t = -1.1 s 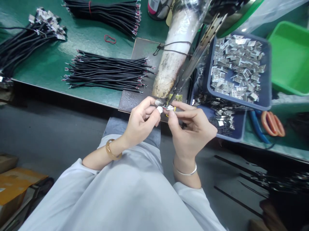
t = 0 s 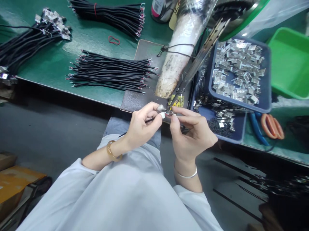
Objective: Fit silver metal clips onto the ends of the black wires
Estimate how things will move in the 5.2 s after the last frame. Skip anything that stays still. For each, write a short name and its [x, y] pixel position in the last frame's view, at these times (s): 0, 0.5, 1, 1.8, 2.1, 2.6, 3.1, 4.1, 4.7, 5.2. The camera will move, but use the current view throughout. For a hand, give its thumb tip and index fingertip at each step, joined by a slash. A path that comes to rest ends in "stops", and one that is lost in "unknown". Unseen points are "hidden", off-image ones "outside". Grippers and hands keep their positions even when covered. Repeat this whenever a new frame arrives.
black wire: [151, 119] [150, 121] [149, 117] [153, 114] [153, 115] [132, 125] [166, 140] [144, 118] [148, 117] [151, 121]
silver metal clip: [169, 112] [175, 116] [169, 114] [169, 109] [168, 112] hidden hidden hidden hidden hidden
left hand: [165, 114]/[161, 116] [170, 121]/[165, 123] [163, 114]/[166, 118] [163, 108]/[166, 114] [162, 111]/[164, 118] [164, 147]/[160, 157] [163, 165]/[159, 169] [160, 123]/[149, 123] [166, 122]/[157, 120] [175, 123]/[164, 122]
right hand: [171, 117]/[171, 119] [176, 121]/[177, 124] [171, 116]/[173, 120] [171, 110]/[172, 115] [172, 115]/[173, 121] [182, 125]/[185, 132] [164, 135]/[170, 146] [248, 84]/[252, 86] [253, 74]/[252, 77] [172, 119]/[171, 120]

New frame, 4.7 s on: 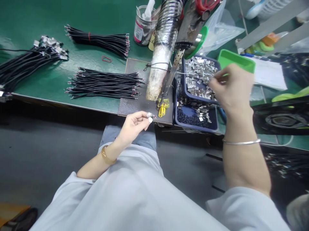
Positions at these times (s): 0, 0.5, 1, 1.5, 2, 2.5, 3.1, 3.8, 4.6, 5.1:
black wire: [144, 118] [147, 120] [145, 123] [122, 126] [144, 119] [145, 113] [146, 110] [147, 109] [147, 114] [141, 128]
silver metal clip: hidden hidden [118, 128] [96, 122] hidden hidden hidden hidden hidden hidden
silver metal clip: hidden [161, 114] [158, 115] [159, 115] [159, 117] [160, 110] [163, 106] [162, 106] [163, 112] [159, 128]
left hand: [159, 120]/[151, 120] [166, 120]/[157, 120] [161, 121]/[159, 122] [158, 120]/[159, 125] [163, 120]/[156, 120] [165, 112]/[159, 115] [165, 109]/[159, 112] [160, 109]/[160, 111] [158, 116]/[160, 118] [151, 129]/[154, 130]
right hand: [213, 80]/[212, 82] [163, 117]/[162, 118] [161, 119]/[160, 118] [162, 120]/[160, 121] [167, 122]/[166, 121] [162, 117]/[161, 120] [160, 116]/[159, 120] [161, 113]/[160, 115] [172, 114]/[172, 115] [160, 110]/[168, 117]

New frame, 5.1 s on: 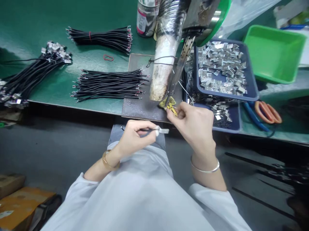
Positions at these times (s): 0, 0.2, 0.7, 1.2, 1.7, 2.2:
black wire: [145, 130] [130, 123] [134, 118] [150, 116] [151, 114] [153, 122]
silver metal clip: [165, 131] [148, 122] [152, 116] [166, 112] [168, 110] [169, 117]
yellow clamp with sponge: [171, 107] [170, 110] [171, 113] [174, 106] stops
left hand: [156, 132]/[160, 133] [143, 124]/[143, 125] [147, 119]/[145, 122] [163, 115]/[161, 119] [164, 112]/[164, 116] [164, 120]/[166, 125]
right hand: [167, 109]/[176, 117] [167, 117]/[177, 125] [169, 116]/[181, 126] [172, 117]/[173, 118] [168, 116]/[169, 120] [172, 116]/[173, 119]

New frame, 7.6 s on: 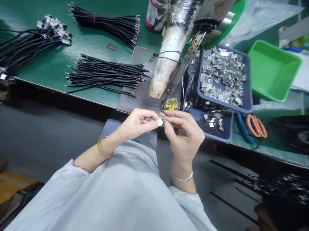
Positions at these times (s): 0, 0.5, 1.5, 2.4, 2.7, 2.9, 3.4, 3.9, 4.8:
black wire: [147, 121] [144, 116] [144, 110] [145, 111] [145, 108] [146, 107] stops
silver metal clip: [162, 116] [163, 115] [165, 107] [164, 108] [165, 107] [166, 106] [165, 107] [163, 108] [165, 107]
left hand: [171, 128]/[159, 129] [161, 120]/[156, 119] [157, 109]/[159, 112] [156, 110]/[162, 114] [156, 110]/[162, 112] [157, 108]/[163, 111] [156, 109]/[161, 112] [155, 110]/[160, 114] [156, 109]/[160, 110]
right hand: [163, 121]/[161, 121] [162, 121]/[163, 122] [160, 114]/[161, 120] [164, 113]/[165, 116] [164, 111]/[165, 115] [165, 111]/[165, 114] [165, 112]/[164, 118] [163, 114]/[163, 118] [163, 111]/[163, 114]

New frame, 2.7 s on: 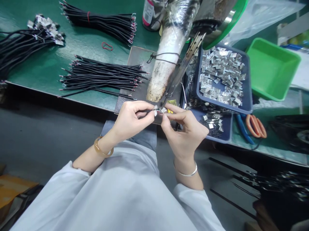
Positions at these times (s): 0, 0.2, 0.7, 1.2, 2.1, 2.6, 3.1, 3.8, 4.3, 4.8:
black wire: [143, 112] [145, 111] [144, 112] [144, 113] [145, 113] [144, 113] [143, 131] [132, 127] [142, 132] [144, 134]
silver metal clip: [164, 110] [165, 110] [164, 110] [162, 112] [164, 110] [162, 112] [163, 137] [152, 125] [162, 124] [163, 124]
left hand: [155, 113]/[161, 116] [156, 112]/[162, 114] [155, 113]/[160, 115] [153, 114]/[159, 117] [154, 112]/[159, 114] [154, 114]/[158, 114] [162, 139]/[156, 138] [150, 132]/[144, 129] [152, 133]/[146, 137] [153, 132]/[148, 140]

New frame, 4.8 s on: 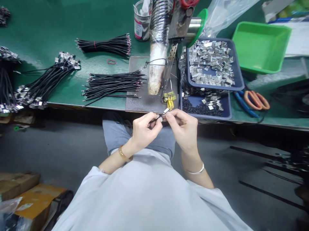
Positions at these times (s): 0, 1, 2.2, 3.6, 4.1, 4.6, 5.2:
black wire: [153, 121] [148, 121] [151, 112] [151, 109] [127, 119] [154, 128] [145, 115]
silver metal clip: [166, 111] [168, 115] [163, 107] [162, 104] [164, 113] hidden hidden
left hand: [159, 118]/[157, 125] [162, 118]/[158, 122] [157, 107]/[160, 109] [158, 103]/[161, 107] [160, 114]/[160, 119] [163, 152]/[162, 159] [153, 113]/[154, 115]
right hand: [165, 113]/[164, 120] [173, 107]/[173, 120] [166, 106]/[166, 109] [164, 104]/[164, 107] [172, 108]/[172, 110] [152, 129]/[159, 133] [160, 125]/[162, 130]

